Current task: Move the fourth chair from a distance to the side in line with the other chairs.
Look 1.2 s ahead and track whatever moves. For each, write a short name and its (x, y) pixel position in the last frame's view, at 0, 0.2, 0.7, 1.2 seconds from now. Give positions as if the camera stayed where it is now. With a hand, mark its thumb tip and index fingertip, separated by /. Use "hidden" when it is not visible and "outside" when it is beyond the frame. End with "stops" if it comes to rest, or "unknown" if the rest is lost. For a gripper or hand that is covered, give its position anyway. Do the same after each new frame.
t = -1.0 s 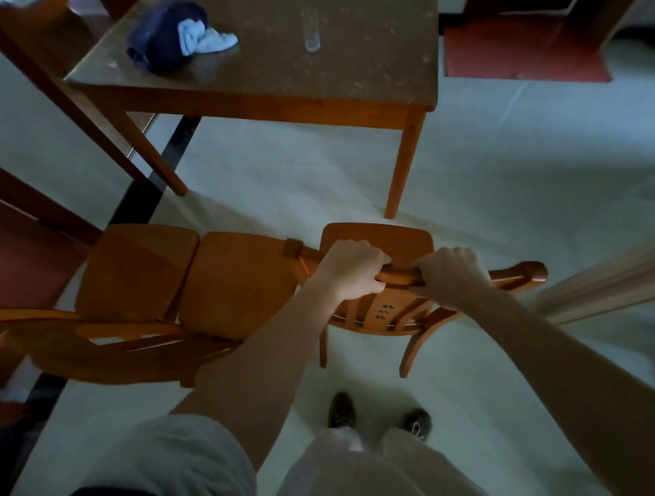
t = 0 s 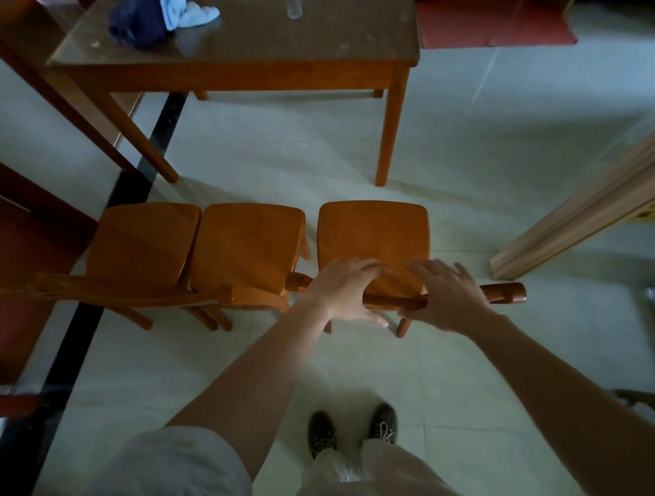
wooden chair: (374, 261) (371, 259) (357, 267) (341, 272)
left hand: (388, 319)/(387, 272) (347, 305)/(359, 285) (323, 302)/(353, 290) (306, 306)/(332, 293)
right hand: (397, 312)/(399, 266) (433, 311)/(423, 275) (413, 314)/(403, 298) (391, 319)/(385, 304)

